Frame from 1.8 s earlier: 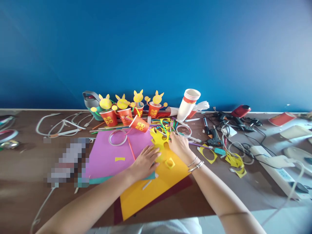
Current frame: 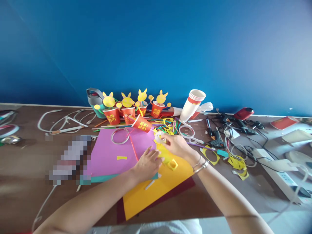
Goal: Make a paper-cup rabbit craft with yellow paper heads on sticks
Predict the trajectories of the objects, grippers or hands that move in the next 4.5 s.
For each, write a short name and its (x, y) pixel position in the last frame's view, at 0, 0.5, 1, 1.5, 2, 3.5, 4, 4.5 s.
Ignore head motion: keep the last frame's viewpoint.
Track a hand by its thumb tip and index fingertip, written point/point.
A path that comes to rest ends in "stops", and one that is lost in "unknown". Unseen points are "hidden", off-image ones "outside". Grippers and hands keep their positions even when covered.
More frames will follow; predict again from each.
clear tape roll: (161, 137) (164, 148) (165, 147) (167, 147) (164, 145) (163, 148) stops
left hand: (160, 165)/(163, 159) (156, 156)/(160, 151) (163, 155)/(164, 141) (166, 153)/(167, 139) (164, 151)/(163, 136) stops
right hand: (164, 142)/(161, 138) (171, 153)/(165, 147) (182, 135)/(179, 136) (179, 129)/(175, 129) (168, 131)/(167, 133) (178, 125)/(176, 126) (187, 128)/(185, 131) (177, 130)/(175, 134)

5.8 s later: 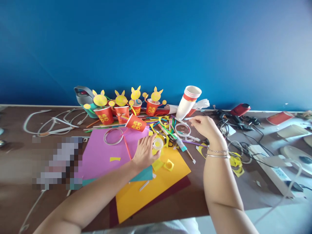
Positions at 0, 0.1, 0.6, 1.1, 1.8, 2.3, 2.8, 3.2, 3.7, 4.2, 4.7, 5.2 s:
clear tape roll: (157, 144) (158, 144) (159, 148) (166, 160) (165, 157) (163, 165) (167, 177) (165, 168) (158, 143) stops
red paper cup with bare straws: (136, 124) (136, 124) (136, 124) (136, 124) (136, 124) (138, 125) (138, 134) (131, 137) stops
yellow paper scrap with cut-out holes: (158, 131) (158, 131) (157, 131) (157, 139) stops
left hand: (157, 149)/(157, 134) (157, 149)/(157, 135) (160, 152)/(160, 139) (168, 168)/(170, 151) (168, 166)/(169, 149) (165, 173)/(166, 158) (166, 185)/(171, 172) (166, 178)/(170, 163) (159, 149)/(158, 137) (160, 149)/(157, 136) (159, 150)/(157, 136) (156, 149)/(157, 135)
right hand: (192, 121)/(189, 124) (193, 122)/(189, 125) (162, 131)/(161, 135) (169, 128)/(169, 129) (167, 130)/(166, 127) (142, 131)/(143, 121) (143, 141)/(140, 127) (157, 126)/(155, 126) (182, 124)/(178, 125) (179, 123)/(178, 121) (177, 118)/(176, 113) (163, 120)/(161, 122)

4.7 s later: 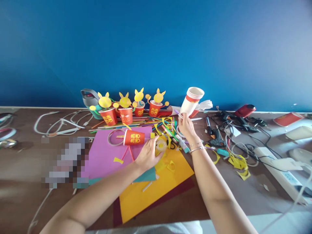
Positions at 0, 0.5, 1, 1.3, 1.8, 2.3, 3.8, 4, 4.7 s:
white marker with purple end: hidden hidden hidden hidden (180, 125) (176, 135) (170, 139) (170, 134) (172, 135)
right hand: (180, 119)/(179, 115) (166, 121)/(163, 123) (161, 128)/(161, 122) (168, 124)/(163, 115) (169, 124)/(169, 123) (168, 129)/(163, 131) (161, 138)/(164, 141) (163, 137)/(164, 139) (167, 139)/(166, 140)

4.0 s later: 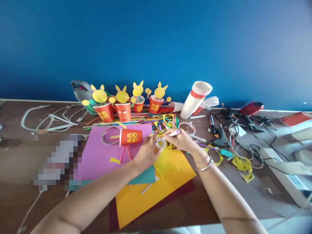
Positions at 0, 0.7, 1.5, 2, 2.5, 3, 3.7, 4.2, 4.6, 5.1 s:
white marker with purple end: (172, 134) (174, 136) (172, 143) (172, 143) (163, 139) (156, 136) (165, 147) (174, 136) (167, 146) (163, 144)
right hand: (165, 137)/(165, 139) (168, 139)/(168, 141) (166, 142)/(166, 145) (166, 143)/(167, 146) unknown

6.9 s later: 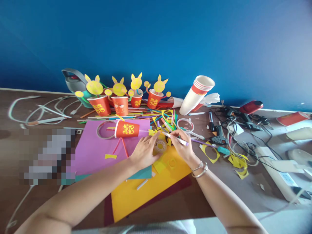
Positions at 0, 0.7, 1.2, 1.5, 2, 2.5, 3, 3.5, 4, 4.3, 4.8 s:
white marker with purple end: (178, 140) (174, 152) (172, 155) (170, 157) (164, 158) (164, 136) (169, 144) (177, 136) (174, 155) (173, 156) (171, 154)
left hand: (159, 152)/(161, 132) (160, 152)/(160, 141) stops
right hand: (172, 136)/(172, 139) (169, 152)/(168, 152) (165, 154)/(164, 154) (164, 153)/(165, 155) (163, 151)/(160, 151) (163, 142)/(164, 142) (164, 145)/(165, 148) (171, 136)/(172, 140) (168, 151)/(168, 153) (166, 151)/(166, 154) (165, 150)/(165, 153)

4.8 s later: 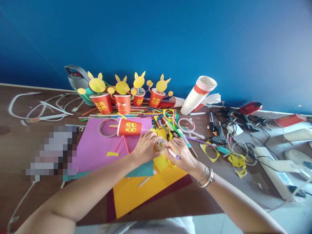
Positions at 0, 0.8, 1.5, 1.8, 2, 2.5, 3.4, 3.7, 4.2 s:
clear tape roll: (160, 145) (161, 145) (161, 144) (161, 144) (163, 146) (163, 142) (162, 148) (161, 148) (160, 152)
white marker with purple end: (173, 153) (174, 137) (159, 145) (177, 132) (180, 137) (177, 142) (169, 141) stops
left hand: (160, 151)/(162, 139) (161, 151)/(162, 140) (159, 150)/(159, 142) (161, 152)/(161, 140) (161, 153)/(163, 141) (163, 148)/(163, 137) (161, 154)/(162, 141) (161, 154)/(161, 142) (159, 158)/(161, 144)
right hand: (167, 149)/(167, 152) (167, 141)/(169, 144) (159, 144)/(160, 145) (170, 132)/(168, 133) (173, 134)/(169, 133) (171, 146)/(168, 133) (172, 150)/(164, 136) stops

